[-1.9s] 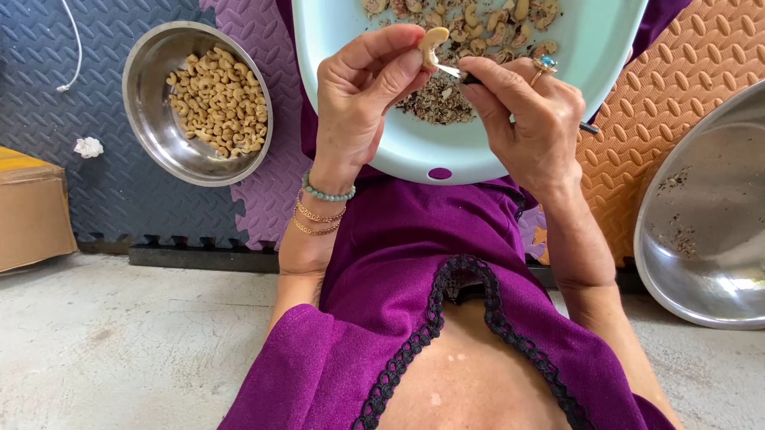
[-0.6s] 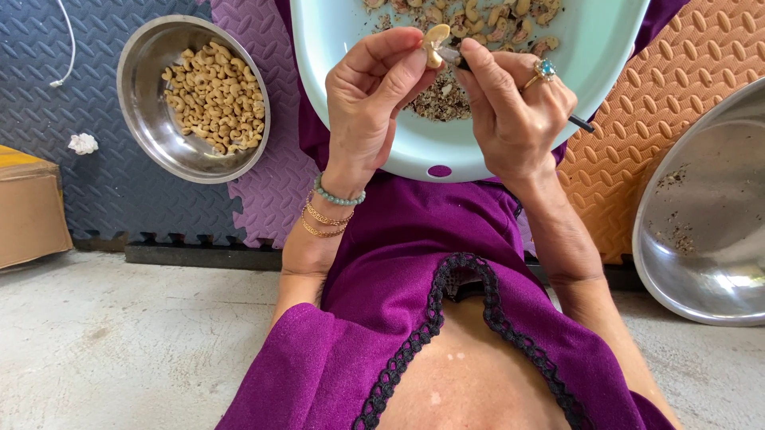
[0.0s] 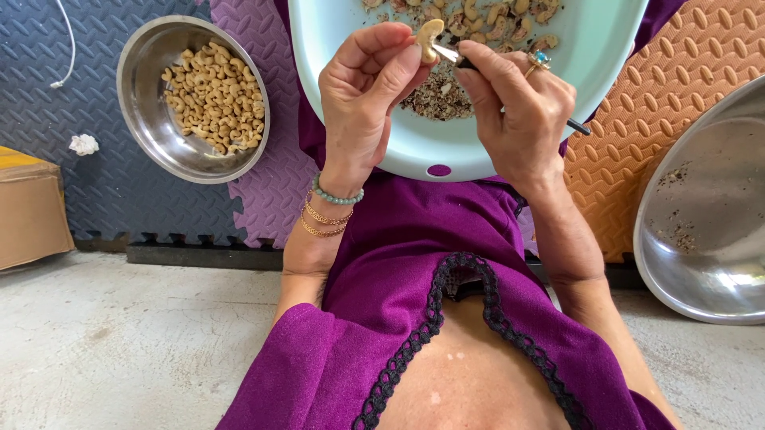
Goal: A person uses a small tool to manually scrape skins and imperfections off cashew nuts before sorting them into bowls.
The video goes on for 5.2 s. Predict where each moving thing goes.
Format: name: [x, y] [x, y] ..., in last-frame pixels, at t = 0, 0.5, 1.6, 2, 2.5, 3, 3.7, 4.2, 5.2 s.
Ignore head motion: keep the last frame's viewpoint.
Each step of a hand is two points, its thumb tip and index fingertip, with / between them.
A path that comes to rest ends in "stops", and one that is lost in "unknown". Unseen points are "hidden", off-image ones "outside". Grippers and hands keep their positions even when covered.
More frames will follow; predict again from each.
small black-handled knife: [466, 63] [460, 58] [499, 74] [484, 47] [466, 65] [468, 49] [520, 56] [519, 47] [510, 33]
pale cashew nut: [428, 38] [428, 38] [448, 67] [434, 45] [427, 38] [433, 32] [462, 42] [460, 51] [450, 46]
left hand: [415, 57]/[407, 32] [417, 59]/[407, 43] [442, 80]/[449, 52] [424, 50]/[422, 25] [417, 46]/[413, 27] [422, 38]/[422, 27] [457, 74]/[459, 23] [448, 66]/[461, 41] [429, 67]/[439, 39]
right hand: [460, 66]/[466, 44] [455, 60]/[466, 40] [455, 76]/[463, 66] [481, 59]/[463, 39] [463, 69]/[464, 42] [466, 53]/[470, 27] [463, 48]/[470, 49] [465, 48]/[476, 40] [460, 42]/[462, 36]

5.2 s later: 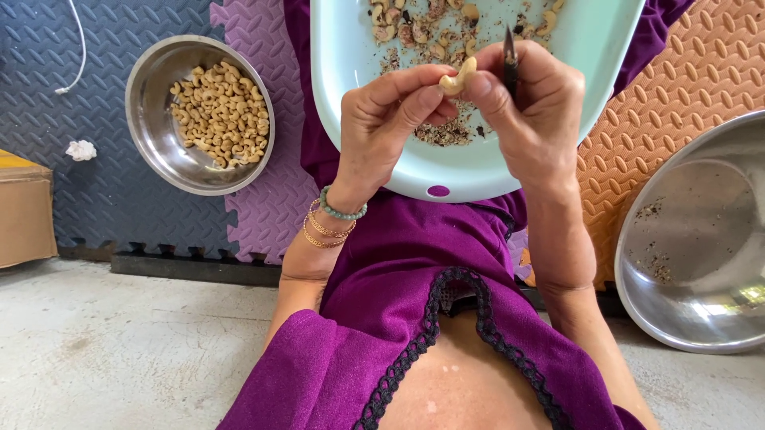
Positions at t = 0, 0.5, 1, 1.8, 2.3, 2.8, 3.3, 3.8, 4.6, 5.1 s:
small black-handled knife: [510, 72] [504, 85] [471, 91] [466, 90] [468, 85] [475, 88] [507, 96] [549, 74] [518, 41] [503, 91]
pale cashew nut: [458, 79] [450, 58] [459, 62] [452, 55] [449, 51] [448, 56] [452, 98] hidden hidden hidden
left hand: [438, 96]/[448, 73] [437, 85]/[432, 58] [440, 81]/[437, 64] [439, 77]/[432, 62] [439, 74]/[430, 62] [436, 83]/[432, 63] [451, 109]/[449, 92] [233, 119]/[221, 108] [439, 90]/[442, 59] [445, 110]/[443, 72]
right hand: [467, 76]/[468, 71] [492, 104]/[477, 73] [467, 103]/[450, 84] [463, 97]/[445, 84] [458, 88]/[455, 75] [459, 88]/[462, 71] [463, 90]/[462, 85] [527, 70]/[534, 52] [483, 49]/[495, 38] [459, 95]/[457, 77]

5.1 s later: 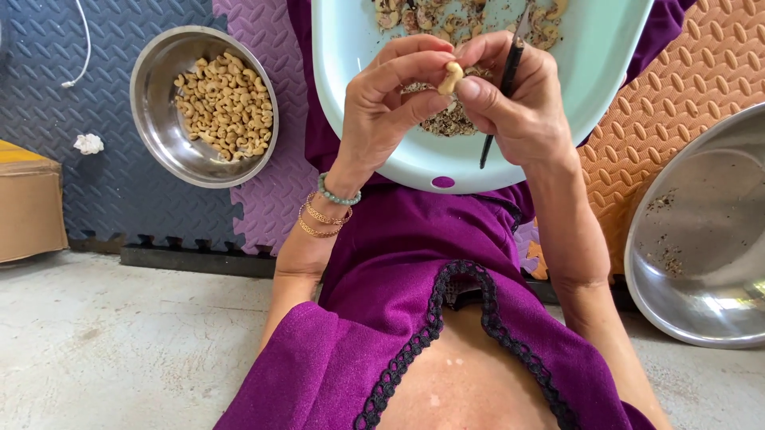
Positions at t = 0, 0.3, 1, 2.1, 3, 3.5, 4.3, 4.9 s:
small black-handled knife: [508, 79] [492, 77] [469, 81] [472, 81] [493, 71] [493, 73] [470, 80] [489, 68]
pale cashew nut: [451, 78] [439, 78] [435, 67] [438, 63] [444, 69] [449, 67] [443, 64] [449, 67]
left hand: [448, 100]/[445, 60] [441, 100]/[435, 67] [439, 92]/[426, 54] [439, 85]/[418, 37] [440, 86]/[444, 53] [435, 78]/[442, 58] [436, 79]/[436, 60] [448, 85]/[432, 55]
right hand: [462, 84]/[460, 66] [447, 87]/[448, 79] [464, 86]/[455, 69] [468, 90]/[452, 76] [490, 88]/[466, 60] [486, 78]/[469, 60] [464, 86]/[473, 60] [482, 77]/[471, 62]

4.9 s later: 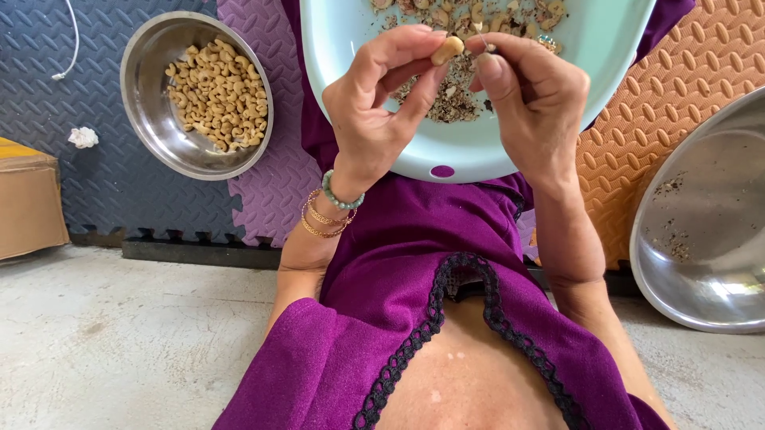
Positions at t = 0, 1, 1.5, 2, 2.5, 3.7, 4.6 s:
small black-handled knife: [490, 49] [592, 18] [568, 16] [541, 43] [528, 66] [480, 79] [473, 74]
cashew nut with skin patches: hidden hidden hidden [498, 44] [481, 52] [453, 54] [447, 49]
left hand: [446, 68]/[428, 35] [389, 22]/[399, 50] [486, 24]/[484, 24] [502, 53]/[503, 6] [481, 70]/[489, 27] [445, 71]/[465, 31] [442, 66]/[455, 30]
right hand: [483, 59]/[471, 42] [586, 23]/[561, 40] [559, 29]/[546, 12] [509, 44]/[510, 43] [494, 56]/[490, 58] [477, 84]/[480, 60] [468, 79]/[472, 55]

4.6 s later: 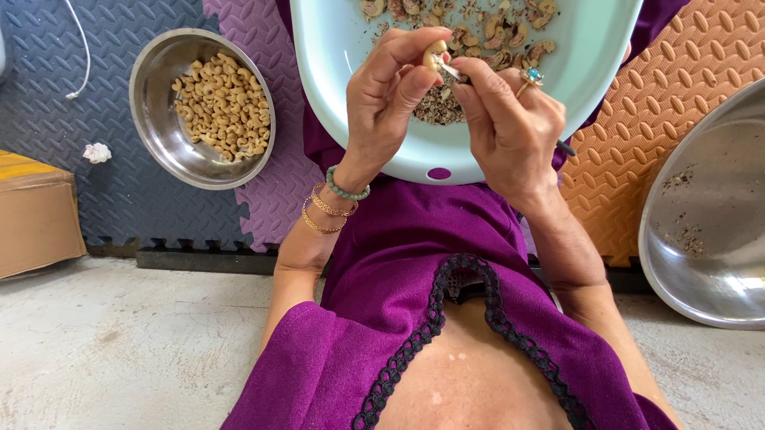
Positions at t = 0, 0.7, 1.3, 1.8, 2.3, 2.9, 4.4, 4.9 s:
small black-handled knife: [463, 78] [464, 78] [455, 77] [459, 68] [473, 66] [466, 69] [478, 67] [473, 68]
cashew nut with skin patches: [434, 55] [437, 54] [433, 60] [433, 54] [437, 57] [439, 55] [450, 60] [447, 62]
left hand: [430, 72]/[441, 35] [430, 70]/[447, 34] [428, 76]/[439, 40] [428, 70]/[442, 36] [427, 69]/[449, 36] [431, 68]/[448, 35] [446, 74]/[457, 37] [445, 72]/[455, 40]
right hand: [458, 83]/[460, 59] [459, 83]/[456, 63] [451, 79]/[453, 62] [453, 74]/[462, 47] [474, 71]/[467, 57] [465, 77]/[461, 59] [479, 76]/[474, 58] [470, 75]/[468, 61]

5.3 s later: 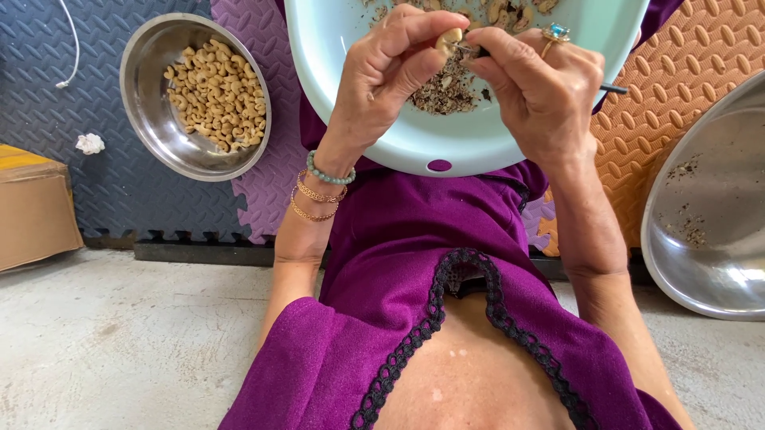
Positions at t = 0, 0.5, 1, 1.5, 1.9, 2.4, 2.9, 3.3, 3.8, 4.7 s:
small black-handled knife: [480, 51] [482, 47] [482, 48] [480, 50] [475, 51] [466, 52] [477, 45] [475, 45] [465, 48] [474, 45]
left hand: [442, 54]/[458, 22] [430, 49]/[457, 23] [429, 45]/[458, 23] [430, 48]/[459, 29] [430, 48]/[460, 29] [436, 48]/[457, 22] [438, 46]/[460, 17] [436, 47]/[458, 18] [436, 47]/[455, 21] [424, 39]/[455, 19]
right hand: [470, 60]/[476, 30] [483, 58]/[475, 39] [486, 53]/[474, 41] [484, 55]/[473, 44] [478, 55]/[471, 45] [473, 55]/[461, 52] [482, 51]/[474, 38] [479, 50]/[473, 39] [469, 52]/[463, 45] [475, 50]/[467, 40]

